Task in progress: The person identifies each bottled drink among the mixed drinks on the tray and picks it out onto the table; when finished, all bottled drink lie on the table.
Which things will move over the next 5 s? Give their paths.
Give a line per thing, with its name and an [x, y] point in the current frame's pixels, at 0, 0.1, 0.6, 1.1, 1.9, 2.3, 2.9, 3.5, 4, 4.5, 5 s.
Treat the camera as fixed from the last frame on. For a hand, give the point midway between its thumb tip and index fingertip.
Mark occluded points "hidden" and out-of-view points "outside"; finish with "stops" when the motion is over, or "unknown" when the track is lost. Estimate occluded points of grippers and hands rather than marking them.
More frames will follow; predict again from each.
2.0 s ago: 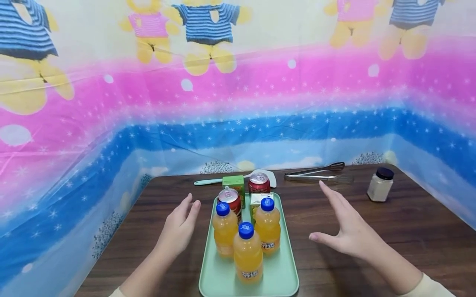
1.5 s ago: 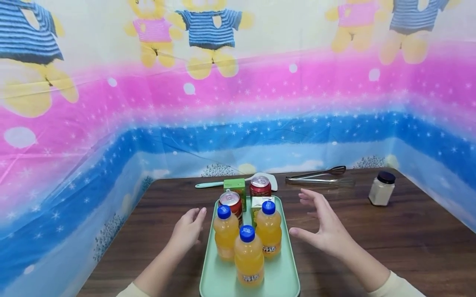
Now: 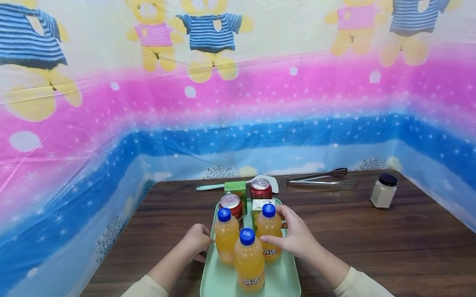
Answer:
orange soda bottle with blue cap: [269, 233] [269, 234] [270, 234] [267, 234] [272, 226] [281, 227] [293, 228] [309, 230] [313, 233] [311, 223] [306, 210]
right hand: [260, 219] [260, 220] [259, 219] [258, 218] [262, 212] [271, 212] [284, 212] [299, 213] [302, 215] [300, 208] [297, 196]

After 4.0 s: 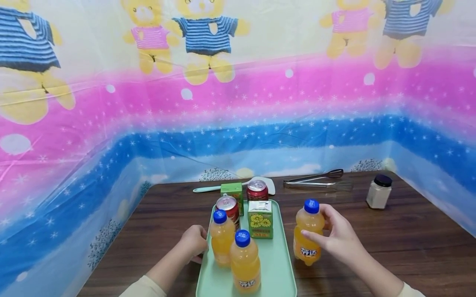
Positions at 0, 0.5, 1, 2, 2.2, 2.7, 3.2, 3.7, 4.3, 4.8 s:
orange soda bottle with blue cap: [309, 233] [307, 224] [302, 211] [296, 201] stops
right hand: [298, 216] [296, 209] [293, 197] [288, 187] [287, 186] [288, 186] [291, 187] [301, 192] [311, 200] [294, 207]

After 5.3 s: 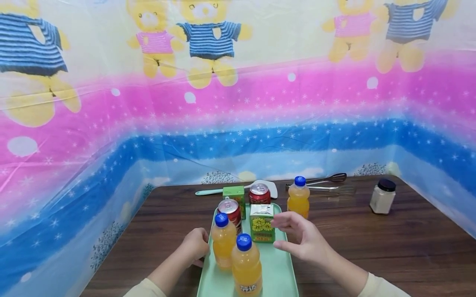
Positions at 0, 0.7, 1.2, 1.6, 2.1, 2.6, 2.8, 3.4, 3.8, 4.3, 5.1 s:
orange soda bottle with blue cap: [247, 267] [247, 267] [247, 267] [247, 267] [246, 265] [246, 261] [246, 260] [260, 261] [280, 262] [307, 262] [313, 237]
right hand: [269, 226] [249, 242] [239, 248] stops

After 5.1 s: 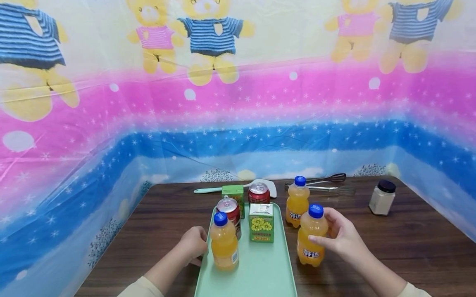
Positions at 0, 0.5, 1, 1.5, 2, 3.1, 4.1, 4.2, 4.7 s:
orange soda bottle with blue cap: [312, 238] [307, 230] stops
right hand: [303, 220] [297, 213] [295, 212] [295, 211] [296, 212] [326, 216] [300, 242] [298, 245] [287, 242]

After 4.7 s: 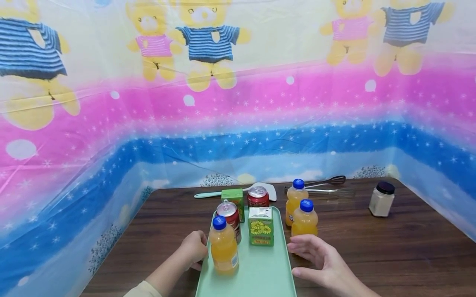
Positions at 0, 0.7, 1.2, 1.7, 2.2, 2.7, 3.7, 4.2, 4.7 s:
orange soda bottle with blue cap: [223, 246] [223, 246] [223, 246] [223, 246] [223, 246] [223, 246] [241, 259] [262, 269] [269, 274]
right hand: [286, 245] [253, 234] [233, 226] [219, 228] [217, 230] [216, 230] [233, 237] [255, 247] [263, 253]

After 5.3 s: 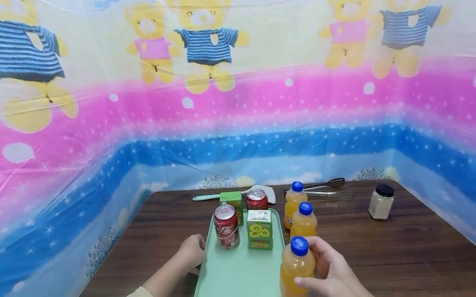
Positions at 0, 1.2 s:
orange soda bottle with blue cap: [297, 272] [316, 274]
right hand: [289, 249] [307, 252]

